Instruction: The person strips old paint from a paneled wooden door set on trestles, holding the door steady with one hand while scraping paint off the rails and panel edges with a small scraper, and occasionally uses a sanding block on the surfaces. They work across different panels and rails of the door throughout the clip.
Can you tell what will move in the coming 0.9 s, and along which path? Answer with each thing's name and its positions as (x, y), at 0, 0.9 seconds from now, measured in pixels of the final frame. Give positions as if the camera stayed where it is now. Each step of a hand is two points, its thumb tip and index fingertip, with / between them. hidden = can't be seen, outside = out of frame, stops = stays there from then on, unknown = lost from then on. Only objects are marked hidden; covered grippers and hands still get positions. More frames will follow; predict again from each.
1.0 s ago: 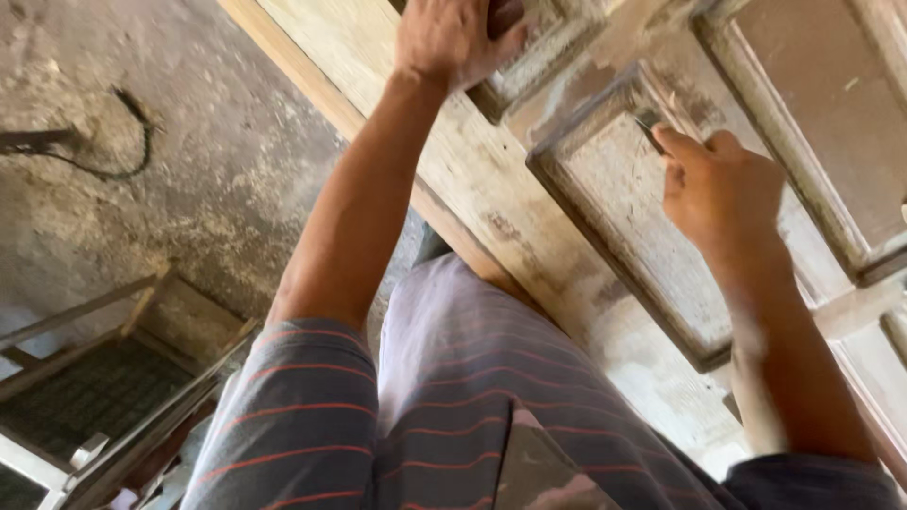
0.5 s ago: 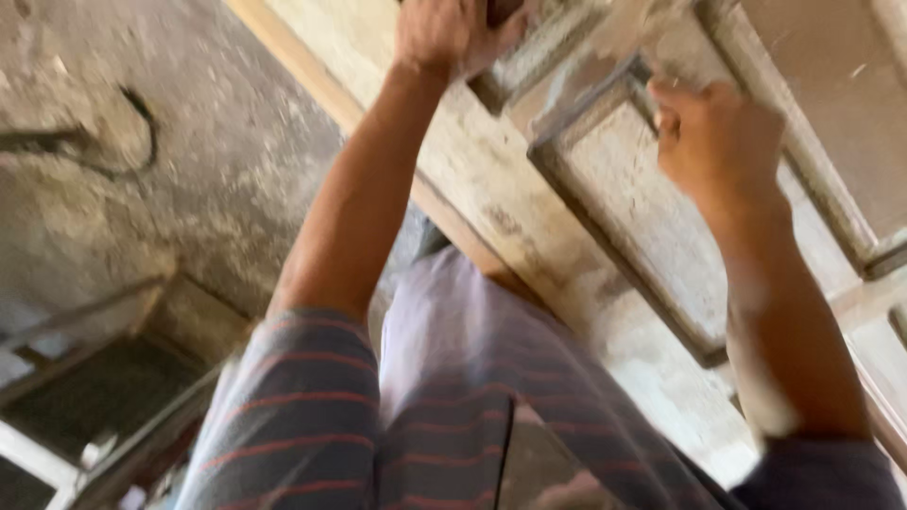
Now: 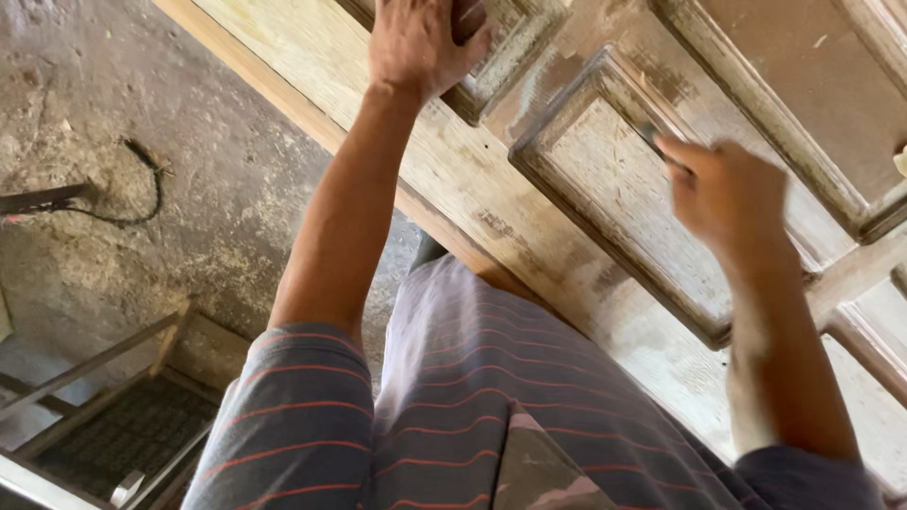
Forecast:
small metal scraper with dark handle: (662, 146) (600, 351)
reddish-brown sanding block: (468, 20) (439, 44)
left hand: (484, 34)/(457, 3) (462, 56)/(453, 12)
right hand: (677, 169)/(662, 144) (575, 365)/(611, 353)

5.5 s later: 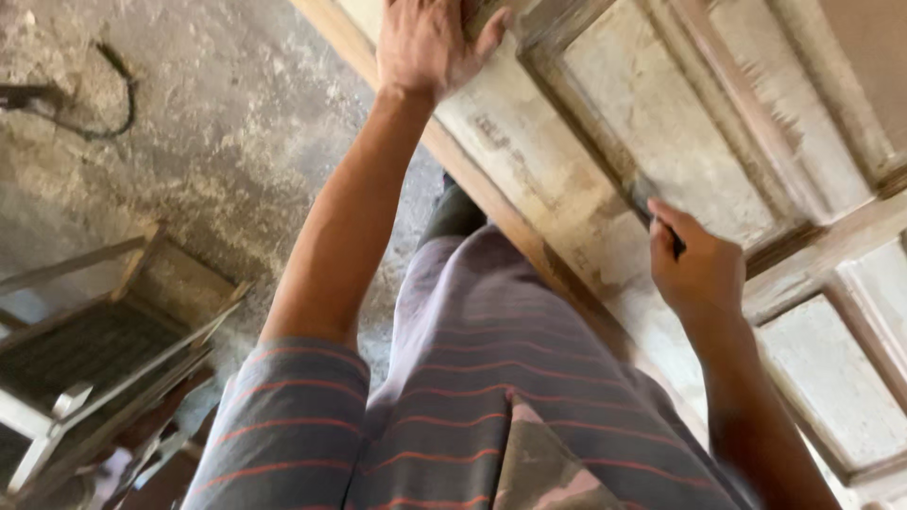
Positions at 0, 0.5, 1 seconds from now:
small metal scraper with dark handle: (658, 217) (645, 195) (641, 199)
left hand: (504, 15)/(464, 5) (497, 16)/(457, 29) unknown
right hand: (640, 196)/(637, 175) (647, 212)/(646, 191) (635, 192)/(630, 170)

